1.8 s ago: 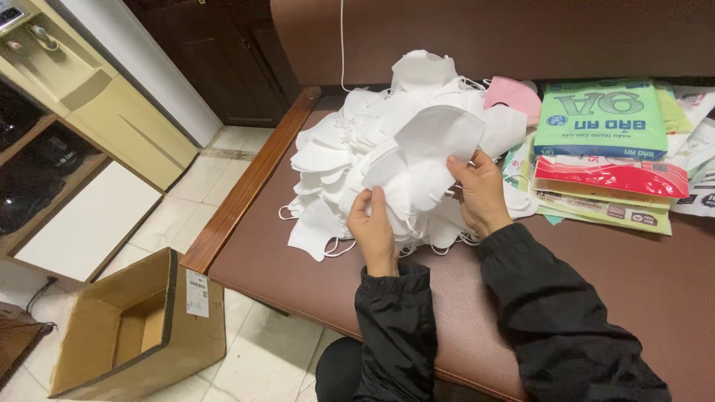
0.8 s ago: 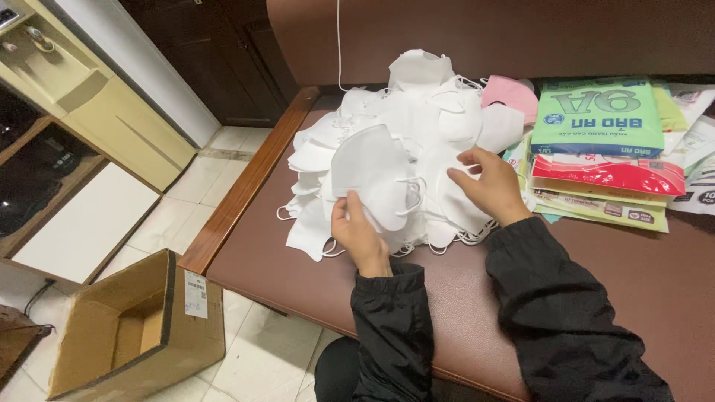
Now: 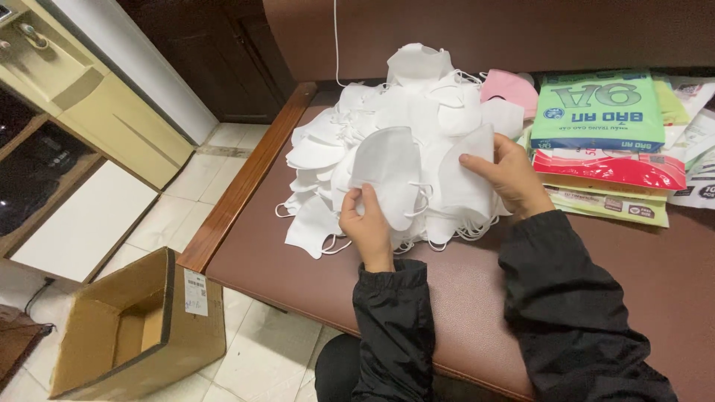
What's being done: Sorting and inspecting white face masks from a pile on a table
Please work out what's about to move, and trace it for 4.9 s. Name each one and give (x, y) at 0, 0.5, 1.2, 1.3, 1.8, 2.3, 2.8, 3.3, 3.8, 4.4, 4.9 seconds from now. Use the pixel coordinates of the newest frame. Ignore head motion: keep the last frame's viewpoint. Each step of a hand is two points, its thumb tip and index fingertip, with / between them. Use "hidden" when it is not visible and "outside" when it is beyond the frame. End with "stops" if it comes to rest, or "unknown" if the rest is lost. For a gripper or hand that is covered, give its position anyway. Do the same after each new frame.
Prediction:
stack of white face masks: (385, 176) (391, 183) (377, 177) (377, 177) (372, 176) (391, 182) (393, 195) (384, 188) (376, 182) (384, 187) (373, 181)
white face mask: (465, 173) (432, 176) (381, 172) (381, 172) (374, 170) (394, 176) hidden hidden hidden hidden hidden
white face mask: hidden hidden (448, 179) (448, 179) (462, 144) (473, 133) (424, 157) (423, 156) (434, 148) (418, 156) (406, 164)
left hand: (368, 185)/(369, 189) (397, 183)/(396, 187) (355, 182)/(359, 197) (356, 184)/(359, 197) (356, 188)/(357, 196) (376, 188)/(371, 189) (368, 182)/(382, 171) (371, 189)/(383, 189) (356, 187)/(373, 189) (386, 178)/(383, 180) (369, 183)/(369, 185)
right hand: (460, 158)/(469, 142) (466, 133)/(449, 152) (441, 192)/(465, 154) (451, 185)/(471, 157) (491, 135)/(499, 123) (492, 123)/(498, 118) (447, 152)/(455, 145) (446, 151)/(453, 145) (456, 145)/(463, 142) (441, 149)/(446, 145) (440, 152)/(445, 151)

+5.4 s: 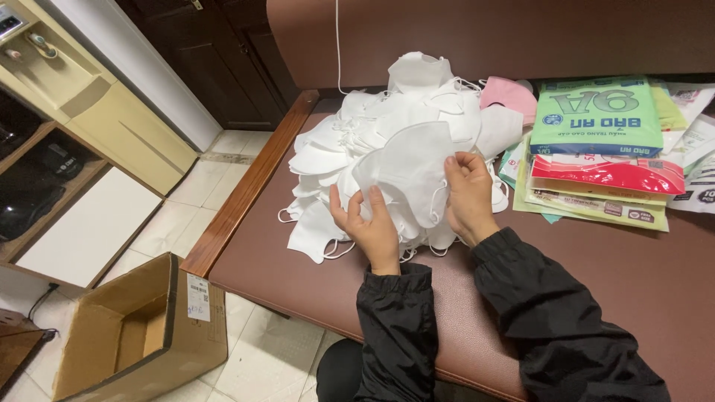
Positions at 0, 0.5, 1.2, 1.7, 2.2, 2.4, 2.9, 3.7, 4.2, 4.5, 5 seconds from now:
stack of white face masks: (380, 184) (393, 185) (391, 186) (390, 185) (387, 183) (387, 183) (383, 183) (390, 184) (401, 193) (415, 200) (412, 185)
white face mask: (411, 168) (400, 177) (393, 181) (392, 180) (389, 177) (389, 177) (385, 177) hidden hidden hidden hidden
white face mask: hidden hidden hidden (448, 185) (448, 185) (448, 185) (452, 191) (505, 106) (448, 141) (448, 144) (479, 129)
left hand: (377, 189)/(371, 193) (376, 191)/(370, 195) (386, 201)/(387, 187) (384, 197)/(381, 186) (380, 197)/(376, 187) (380, 196)/(377, 186) (378, 196)/(373, 187) (373, 187)/(378, 182) (392, 189)/(389, 183) (387, 189)/(401, 188) (382, 190)/(390, 191)
right hand: (448, 156)/(453, 155) (431, 172)/(436, 170) (448, 163)/(451, 159) (438, 195)/(465, 156) (451, 184)/(466, 162) (442, 187)/(469, 156) (464, 172)/(470, 169) (522, 111)/(522, 114) (463, 141)/(471, 142) (464, 145)/(471, 145) (499, 123)/(500, 128)

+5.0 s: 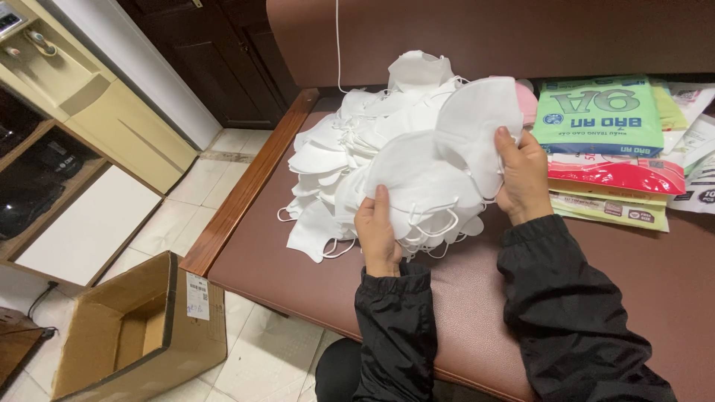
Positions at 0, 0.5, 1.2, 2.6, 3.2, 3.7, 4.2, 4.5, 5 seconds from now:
stack of white face masks: (411, 184) (396, 187) (398, 184) (384, 172) (393, 178) (396, 170) (335, 191) (322, 193) (329, 188)
white face mask: (478, 128) (446, 139) (402, 167) (384, 169) hidden hidden hidden hidden hidden
white face mask: hidden hidden hidden (472, 135) (441, 180) (431, 191) (397, 199) (397, 199) (438, 164)
left hand: (381, 189)/(389, 191) (374, 192)/(386, 201) (359, 194)/(391, 201) (364, 194)/(370, 187) (377, 189)/(385, 183) (418, 194)/(368, 164) (316, 207)/(309, 202) (322, 214)/(309, 204) (327, 209)/(315, 200)
right hand: (498, 122)/(499, 127) (474, 136)/(472, 141) (425, 167)/(425, 176) (487, 130)/(484, 128) (483, 134)/(483, 132) (463, 146)/(465, 146) (419, 177)/(425, 165) (397, 215)/(418, 162) (466, 150)/(474, 138)

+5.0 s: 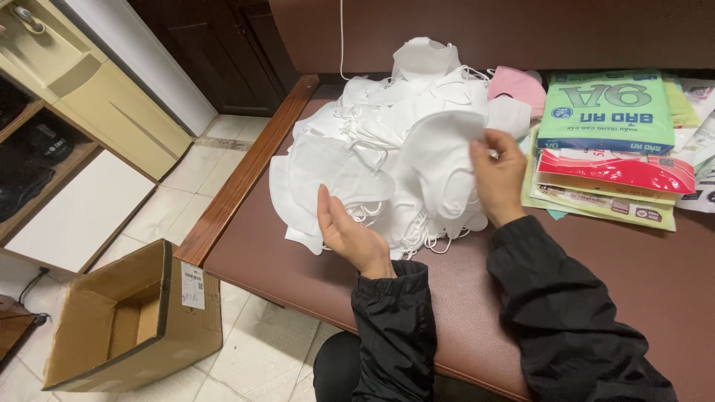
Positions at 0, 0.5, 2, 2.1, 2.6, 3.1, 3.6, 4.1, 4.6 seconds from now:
stack of white face masks: (333, 179) (376, 172) (381, 169) (381, 170) (379, 171) (390, 172) (375, 170) (355, 171) (382, 176)
white face mask: (445, 156) (440, 154) (424, 165) (420, 168) (416, 168) (410, 167) (379, 167) (357, 167) hidden
white face mask: hidden hidden hidden hidden hidden hidden hidden (454, 154) (402, 175)
left hand: (330, 200)/(318, 191) (371, 179)/(383, 171) (401, 178)/(397, 170) (398, 182)/(398, 175) (373, 187)/(372, 189) (397, 177)/(380, 169) (371, 189)/(364, 179) (353, 191)/(345, 181) (383, 181)/(377, 181)
right hand: (474, 142)/(482, 130) (469, 143)/(474, 135) (455, 148)/(456, 143) (453, 149)/(453, 144) (456, 150)/(452, 147) (449, 150)/(445, 148) (427, 195)/(438, 158) (482, 133)/(489, 131) (443, 149)/(442, 150)

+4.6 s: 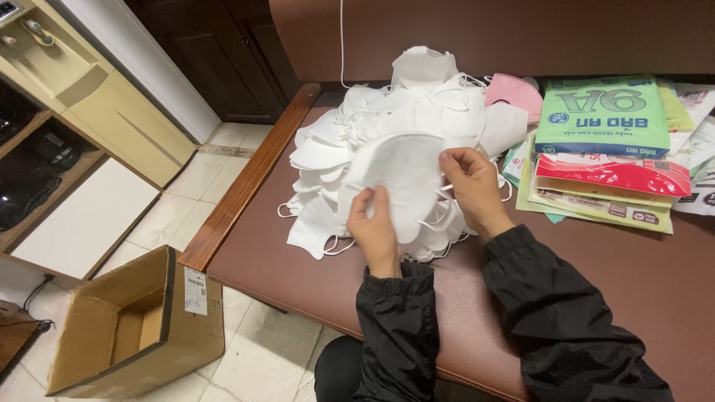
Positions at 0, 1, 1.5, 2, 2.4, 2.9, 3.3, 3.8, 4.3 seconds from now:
stack of white face masks: (382, 182) (359, 179) (381, 180) (356, 181) (361, 179) (359, 178) (386, 178) (384, 179) (357, 179)
white face mask: (402, 181) (365, 179) hidden hidden hidden hidden hidden hidden hidden
white face mask: hidden (456, 145) (396, 177) (365, 178) (368, 177) (365, 178) hidden hidden hidden
white face mask: hidden hidden hidden hidden hidden (426, 184) (406, 178) (391, 179) (359, 179)
left hand: (384, 187)/(378, 186) (361, 197)/(352, 186) (372, 187)/(372, 184) (337, 196)/(337, 187) (343, 208)/(345, 199) (348, 197)/(347, 191) (380, 189)/(381, 184) (386, 189)/(382, 183) (360, 197)/(346, 187)
right hand: (443, 154)/(441, 156) (488, 139)/(494, 137) (440, 156)/(443, 157) (414, 207)/(420, 173) (412, 210)/(422, 183) (449, 161)/(457, 161) (440, 155)/(447, 158) (419, 167)/(412, 165) (416, 212)/(429, 177)

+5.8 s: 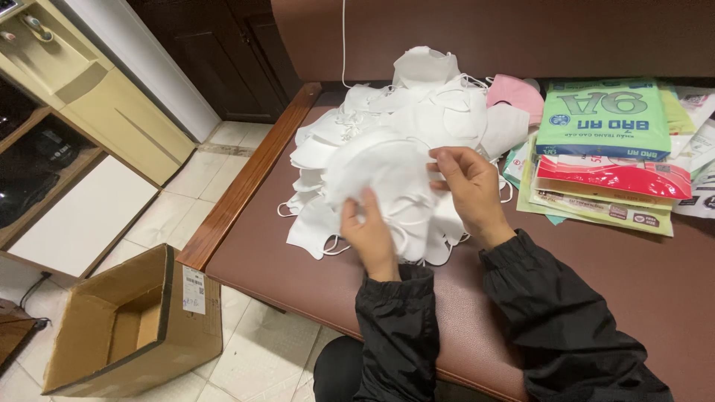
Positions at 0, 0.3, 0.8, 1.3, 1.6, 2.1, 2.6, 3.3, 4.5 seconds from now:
stack of white face masks: (378, 179) (360, 180) (361, 179) (363, 180) (368, 180) (375, 173) (383, 180) (367, 183) (372, 186)
white face mask: (391, 184) (374, 185) (376, 185) (375, 186) (378, 186) (383, 178) hidden hidden hidden
white face mask: hidden hidden hidden hidden hidden (443, 179) (404, 183) (384, 186) hidden
white face mask: hidden hidden hidden hidden hidden hidden hidden (430, 186) (370, 177)
left hand: (371, 189)/(376, 196) (354, 191)/(347, 192) (356, 193)/(348, 190) (355, 194)/(346, 190) (358, 196)/(305, 198) (391, 190)/(377, 180) (390, 191)/(378, 186) (363, 195)/(356, 192) (359, 188)/(359, 184)
right hand: (441, 152)/(434, 151) (418, 197)/(430, 161) (432, 186)/(435, 178) (421, 206)/(428, 185) (418, 208)/(426, 194) (458, 156)/(461, 152) (428, 161)/(418, 155) (439, 172)/(445, 166) (445, 202)/(459, 178)

